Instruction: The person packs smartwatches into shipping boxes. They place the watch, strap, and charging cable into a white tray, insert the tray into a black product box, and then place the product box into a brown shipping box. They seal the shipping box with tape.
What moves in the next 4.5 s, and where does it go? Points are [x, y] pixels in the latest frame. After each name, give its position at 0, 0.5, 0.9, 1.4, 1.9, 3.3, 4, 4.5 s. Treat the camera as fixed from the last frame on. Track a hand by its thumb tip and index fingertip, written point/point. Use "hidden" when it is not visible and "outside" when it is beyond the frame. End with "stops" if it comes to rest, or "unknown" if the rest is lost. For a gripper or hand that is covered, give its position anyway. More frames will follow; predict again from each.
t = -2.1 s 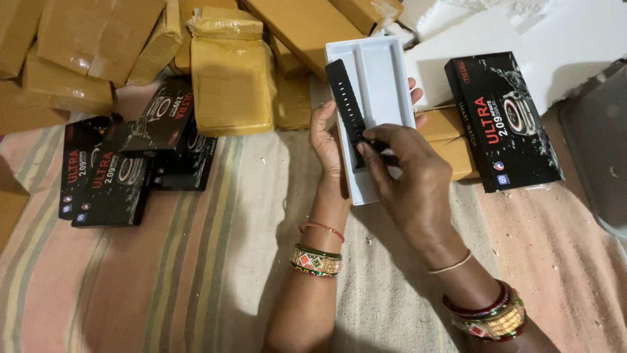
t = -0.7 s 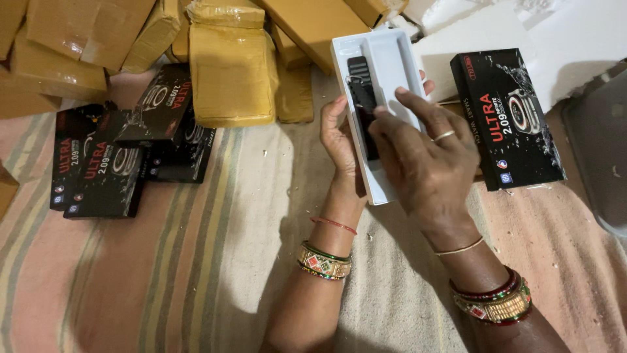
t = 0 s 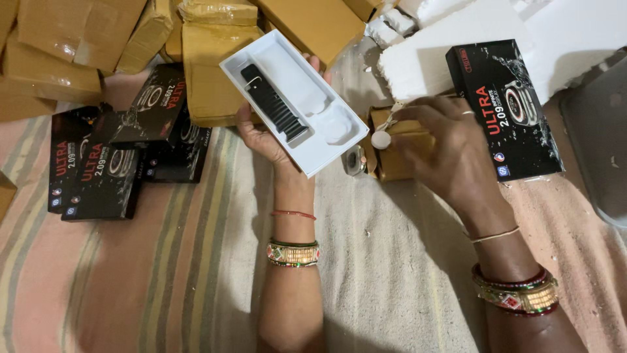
white plastic tray: [294, 103] [301, 104] [367, 117] [376, 124] [281, 109] [344, 114] [346, 115] [362, 125]
black strap half with buckle: [274, 104] [281, 103] [346, 111] [358, 118] [263, 115] [325, 110] [326, 111] [344, 115]
white charging cable: [384, 132] [400, 116] [406, 96] [386, 100] [293, 92] [364, 102] [366, 103] [380, 121]
smartwatch body: [354, 161] [354, 161] [355, 161] [356, 160] [357, 160] [474, 96] [493, 117] [421, 137]
left hand: [244, 105]/[278, 60] [253, 101]/[289, 56] [320, 96]/[347, 88] [330, 100]/[360, 95] [231, 111]/[261, 65] [296, 98]/[342, 61] [299, 98]/[349, 61] [320, 92]/[381, 81]
right hand: [401, 137]/[398, 118] [395, 138]/[394, 132] [417, 96]/[422, 88] [378, 133]/[379, 119] [368, 169]/[354, 147] [546, 75]/[473, 75] [554, 78]/[485, 63] [401, 163]/[395, 136]

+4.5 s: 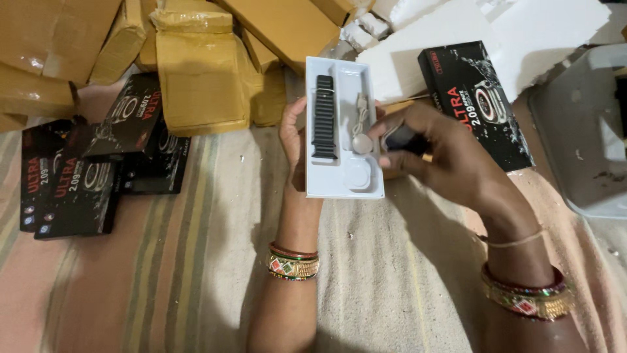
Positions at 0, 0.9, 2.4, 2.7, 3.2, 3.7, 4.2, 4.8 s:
white plastic tray: [343, 129] [341, 128] [327, 129] [321, 130] hidden hidden hidden hidden
smartwatch body: [402, 139] [364, 174] hidden hidden hidden hidden hidden hidden
black Ultra smartwatch box: [476, 106] [476, 106] [353, 104] [343, 115] [345, 130] [566, 62] [605, 62] outside
brown cardboard shipping box: [411, 123] [411, 123] [411, 123] [411, 123] [411, 123] [407, 150] [409, 108] [512, 141]
left hand: [299, 98]/[359, 86] [296, 98]/[357, 80] [304, 110]/[333, 93] [305, 111]/[330, 102] [306, 105]/[356, 88] [328, 114]/[306, 104] [302, 94]/[298, 71] [396, 87]/[400, 71]
right hand: [383, 166]/[376, 140] [354, 194]/[351, 161] [350, 156]/[380, 97] [342, 164]/[366, 101] [345, 179]/[390, 94] [597, 62]/[575, 45] outside outside

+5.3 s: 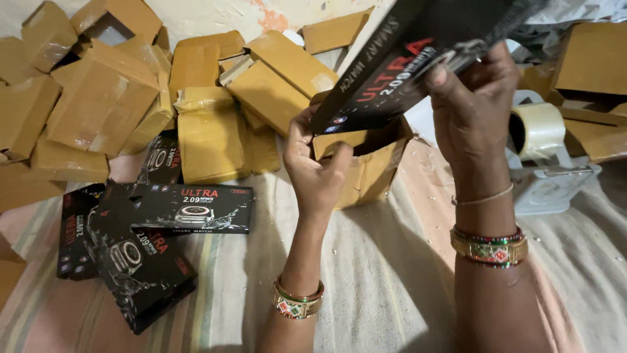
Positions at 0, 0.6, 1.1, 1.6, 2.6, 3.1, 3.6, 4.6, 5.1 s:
black Ultra smartwatch box: [416, 61] [436, 58] [427, 69] [363, 115] [357, 112] [344, 120] [341, 138] [351, 136] [358, 147]
brown cardboard shipping box: [364, 157] [381, 153] [374, 154] [369, 140] [367, 145] [357, 154] [349, 166] [349, 166] [349, 172]
left hand: [339, 142]/[324, 105] [358, 138]/[331, 102] [327, 131]/[323, 100] [303, 119]/[314, 96] [326, 121]/[307, 88] [293, 118]/[291, 94] [304, 132]/[308, 113] [312, 125]/[315, 125] [318, 126]/[326, 131]
right hand: [435, 73]/[450, 37] [459, 59]/[488, 7] [454, 60]/[463, 19] [411, 76]/[446, 2] [379, 103]/[382, 69] [368, 116]/[376, 66] [362, 120]/[357, 93] [348, 136]/[356, 109] [357, 154]/[365, 127]

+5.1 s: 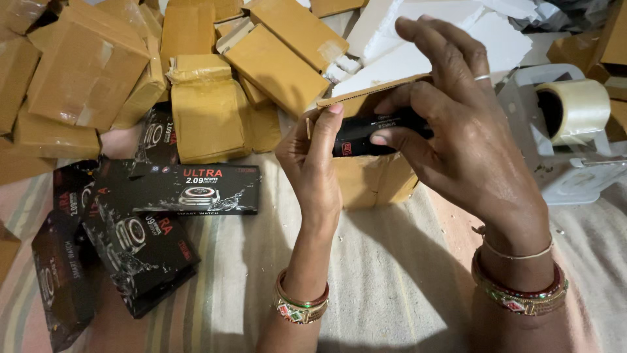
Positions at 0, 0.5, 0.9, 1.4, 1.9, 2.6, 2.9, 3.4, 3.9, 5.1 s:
black Ultra smartwatch box: [377, 134] [375, 129] [379, 132] [367, 134] [349, 119] [351, 111] [353, 119] [352, 114] [357, 115] hidden
brown cardboard shipping box: [372, 162] [373, 159] [381, 167] [369, 154] [351, 146] [350, 144] [356, 145] [355, 143] [358, 146] [344, 140]
left hand: [333, 109]/[341, 115] [328, 107]/[335, 122] [330, 111]/[336, 110] [328, 108]/[334, 118] [307, 110]/[310, 121] [291, 110]/[299, 85] [328, 117]/[307, 111] [312, 111]/[312, 107] [324, 117]/[321, 105] [312, 116]/[310, 94]
right hand: [377, 142]/[389, 112] [378, 147]/[382, 111] [383, 148]/[389, 117] [380, 129]/[379, 110] [369, 123]/[362, 105] [402, 69]/[367, 65] [379, 76]/[375, 71] [377, 88]/[375, 81] [376, 99]/[374, 95] [356, 119]/[366, 89]

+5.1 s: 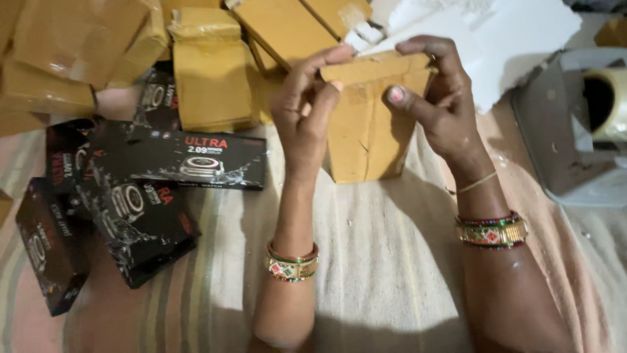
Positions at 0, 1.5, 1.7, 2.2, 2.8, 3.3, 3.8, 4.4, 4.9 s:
brown cardboard shipping box: [372, 120] [367, 120] [372, 118] [384, 128] [389, 123] [398, 131] [391, 125] [364, 135] [366, 120]
strip of clear tape: hidden hidden hidden outside outside outside [547, 136] [374, 85] [374, 75]
left hand: [337, 89]/[338, 61] [376, 90]/[356, 79] [379, 92]/[353, 80] [390, 99]/[379, 80] [388, 94]/[375, 80] [402, 89]/[380, 84] [385, 80]/[361, 53] [355, 95]/[364, 74] [355, 74]/[345, 50]
right hand: [388, 95]/[406, 60] [383, 100]/[395, 65] [464, 97]/[498, 49] outside outside outside outside [384, 92]/[383, 82] [408, 86]/[458, 35]

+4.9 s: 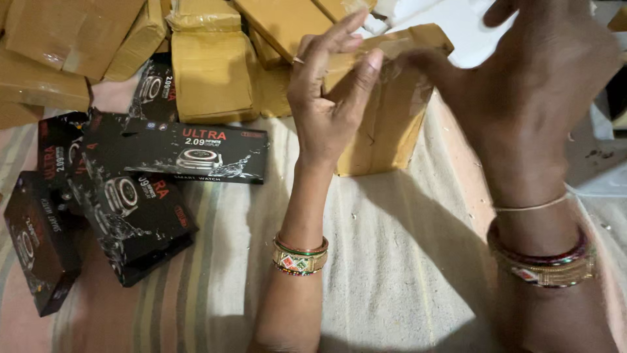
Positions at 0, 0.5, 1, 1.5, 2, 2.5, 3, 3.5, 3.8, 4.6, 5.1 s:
brown cardboard shipping box: [385, 106] [381, 118] [445, 80] [463, 103] [451, 106] [424, 140] [418, 135] [430, 93] [153, 146] hidden hidden
strip of clear tape: [394, 57] [373, 71] [504, 27] hidden hidden hidden hidden hidden hidden hidden hidden
black Ultra smartwatch box: [196, 151] [196, 151] [196, 151] [196, 151] [196, 151] [196, 151] [196, 151] [196, 151] [195, 150] [194, 147] [361, 83]
left hand: [373, 56]/[363, 30] [343, 44]/[352, 27] [379, 124]/[364, 111] [365, 90]/[364, 101] [407, 99]/[402, 96] [367, 98]/[366, 94] [362, 110]/[351, 130] [328, 73]/[343, 81] [316, 82]/[328, 86] [337, 99]/[340, 101] [329, 84]/[337, 70]
right hand: [431, 68]/[489, 7] [384, 71]/[380, 46] [530, 32]/[528, 28] [375, 130]/[401, 91] [515, 58]/[516, 66] [455, 106]/[488, 79] [436, 118]/[466, 108] [484, 74]/[463, 81] [316, 90]/[246, 133] [235, 176]/[220, 107] [374, 111]/[381, 75]

